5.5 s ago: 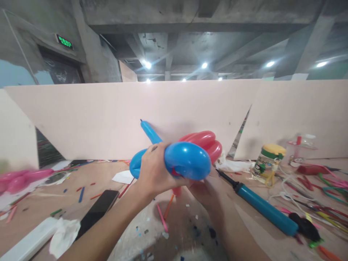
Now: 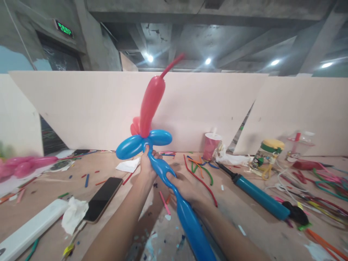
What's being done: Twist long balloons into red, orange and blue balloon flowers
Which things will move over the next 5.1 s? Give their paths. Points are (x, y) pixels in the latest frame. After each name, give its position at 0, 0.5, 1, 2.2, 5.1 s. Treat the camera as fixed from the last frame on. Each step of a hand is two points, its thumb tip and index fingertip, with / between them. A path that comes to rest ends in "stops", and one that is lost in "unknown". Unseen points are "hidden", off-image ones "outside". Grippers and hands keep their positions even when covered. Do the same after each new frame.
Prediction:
red and blue balloon flower: (146, 139) (133, 110) (151, 131) (155, 139) (147, 117)
left hand: (148, 143)/(150, 151) (146, 135)/(145, 131) (142, 143)/(142, 147) (158, 140)/(159, 145) (149, 120)/(145, 125)

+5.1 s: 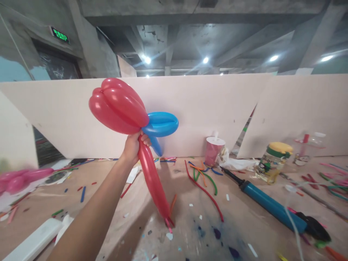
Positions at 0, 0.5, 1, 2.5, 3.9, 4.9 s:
red and blue balloon flower: (144, 128) (145, 121) (149, 110) (159, 110) (161, 146) (151, 145)
scissors with red and yellow handles: hidden hidden hidden (201, 229) (209, 241) (209, 241)
left hand: (145, 130)/(141, 136) (149, 120)/(146, 127) (153, 114)/(150, 119) (163, 115)/(158, 121) (172, 152)/(170, 157) (155, 148)/(156, 149)

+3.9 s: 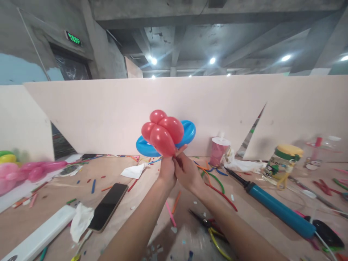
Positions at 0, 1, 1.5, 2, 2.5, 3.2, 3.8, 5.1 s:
red and blue balloon flower: (167, 142) (158, 141) (161, 143) (157, 144) (179, 144) (168, 147) (170, 149) (176, 153)
left hand: (178, 148)/(176, 153) (162, 145)/(163, 145) (163, 151)/(166, 147) (156, 152)/(158, 146) (181, 158)/(182, 163) (175, 153)/(172, 166) (176, 159)/(181, 154) (176, 158)/(175, 148)
right hand: (173, 158)/(171, 155) (172, 165)/(167, 172) (188, 157)/(181, 164) (172, 174)/(172, 185) (182, 155)/(182, 164) (182, 160)/(177, 165) (184, 160)/(178, 159) (181, 160)/(178, 161)

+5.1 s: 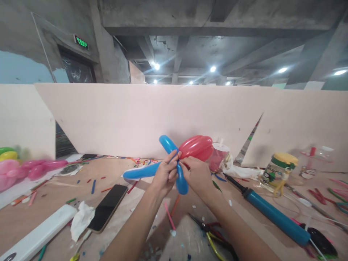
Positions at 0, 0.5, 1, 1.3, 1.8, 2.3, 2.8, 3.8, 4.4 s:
red and blue balloon flower: (178, 156) (174, 156) (177, 156) (177, 154) (179, 157) (182, 157) (185, 157) (191, 157) (191, 158)
left hand: (178, 161)/(178, 152) (180, 168)/(186, 161) (175, 157)/(177, 152) (177, 158)/(176, 152) (181, 160)/(182, 155) (183, 160)/(183, 154) (185, 179)/(188, 153) (186, 182)/(191, 153) (192, 187)/(199, 156)
right hand: (182, 163)/(179, 165) (184, 167)/(183, 172) (184, 162)/(179, 161) (183, 160)/(181, 155) (182, 164)/(182, 159) (185, 160)/(182, 161) (191, 159)/(189, 162) (196, 160)/(193, 160) (199, 160)/(197, 165)

